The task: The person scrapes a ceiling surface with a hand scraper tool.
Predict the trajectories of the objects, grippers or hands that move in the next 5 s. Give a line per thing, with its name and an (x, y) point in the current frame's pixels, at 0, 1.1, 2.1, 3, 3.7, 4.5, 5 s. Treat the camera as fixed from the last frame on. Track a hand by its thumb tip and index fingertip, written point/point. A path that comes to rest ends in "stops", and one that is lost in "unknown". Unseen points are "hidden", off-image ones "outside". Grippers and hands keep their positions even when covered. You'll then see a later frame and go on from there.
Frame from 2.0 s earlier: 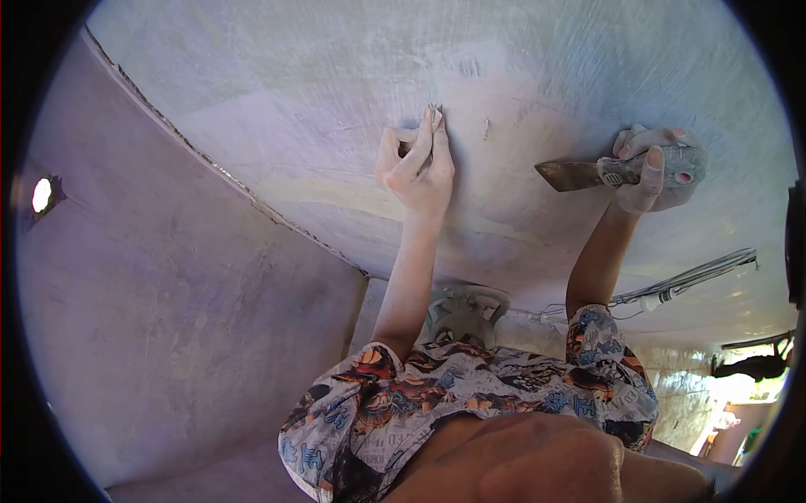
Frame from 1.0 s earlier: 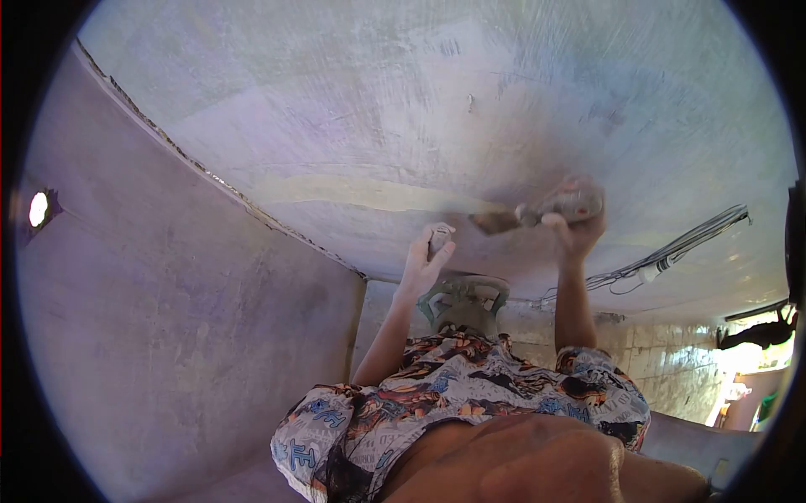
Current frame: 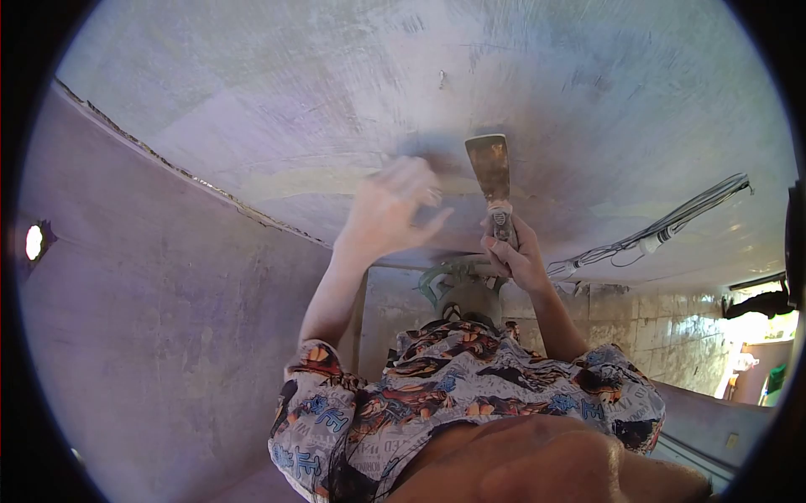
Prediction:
metal hand scraper: (496, 192) (498, 162) (498, 175) (512, 175) (504, 182) (497, 171) (514, 178)
folded sandpaper: hidden (510, 206) (511, 220) (523, 221) (509, 225) (507, 217) (524, 227)
left hand: (441, 203)/(424, 183) (505, 187)/(503, 184) (505, 199)/(502, 193) (522, 202)/(521, 197) (512, 196)/(507, 197) (500, 193)/(502, 187) (518, 199)/(518, 196)
right hand: (489, 239)/(488, 226) (499, 215)/(486, 215) (500, 228)/(487, 228) (515, 227)/(500, 232) (499, 229)/(488, 233) (493, 222)/(484, 225) (512, 229)/(501, 236)

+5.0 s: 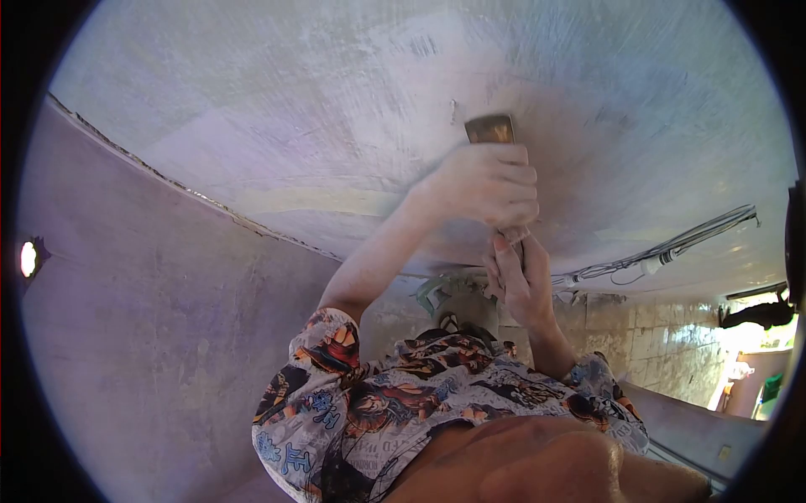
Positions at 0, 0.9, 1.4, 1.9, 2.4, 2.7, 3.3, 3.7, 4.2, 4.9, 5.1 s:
metal hand scraper: (501, 186) (503, 193) (503, 193) (502, 221) (531, 237) (522, 248) (511, 210) (492, 218) (468, 229) (413, 229) (429, 243)
folded sandpaper: (513, 233) (517, 243) (515, 239) (478, 217) (439, 196) (450, 201) (458, 247) (463, 268) (459, 283) (504, 229) (508, 230)
left hand: (506, 206)/(506, 203) (515, 216)/(515, 210) (512, 219)/(513, 213) (514, 242)/(525, 239) (478, 201)/(463, 200) (491, 200)/(485, 204) (432, 243)/(447, 232) (452, 277)/(458, 262) (418, 286)/(429, 249) (444, 236)/(441, 236) (473, 258)/(463, 246)
right hand: (501, 236)/(490, 242) (506, 246)/(495, 255) (503, 242)/(495, 252) (511, 260)/(503, 264) (542, 270)/(525, 273) (534, 281)/(519, 284) (497, 266)/(492, 242) (491, 284)/(477, 255) (470, 287)/(462, 274) (503, 248)/(494, 244) (503, 250)/(497, 238)

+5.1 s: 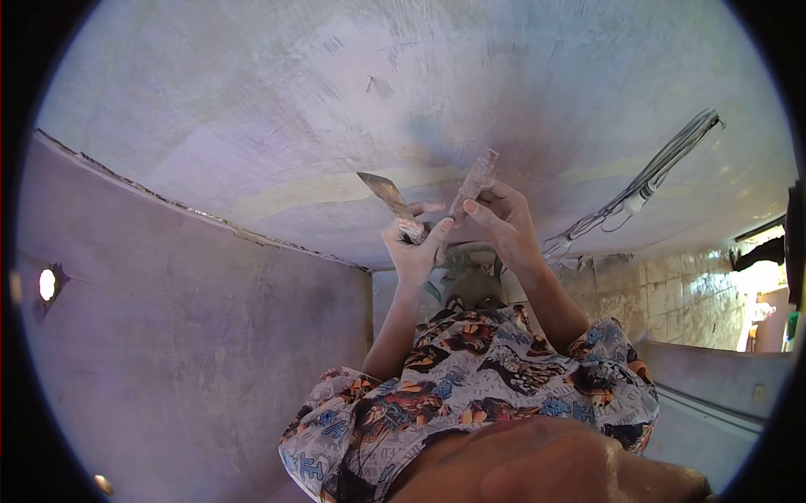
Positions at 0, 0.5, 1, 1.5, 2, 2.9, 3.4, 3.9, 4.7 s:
metal hand scraper: (402, 211) (413, 223) (426, 217) (425, 215) (428, 222) (414, 212) (384, 156) (414, 139) (439, 194)
folded sandpaper: (472, 185) (480, 197) (488, 201) (482, 201) (478, 209) (496, 157) (458, 8) (460, 16) (502, 169)
left hand: (446, 219)/(436, 209) (452, 223)/(441, 212) (466, 223)/(458, 210) (466, 221)/(457, 210) (461, 226)/(457, 220) (440, 216)/(433, 215) (419, 152)/(423, 139) (455, 132)/(437, 87) (442, 201)/(456, 207)
right hand: (470, 205)/(463, 195) (481, 201)/(474, 182) (495, 205)/(490, 179) (496, 200)/(489, 179) (486, 212)/(483, 194) (487, 165)/(488, 143) (467, 27)/(433, 15) (470, 35)/(465, 24) (505, 154)/(493, 149)

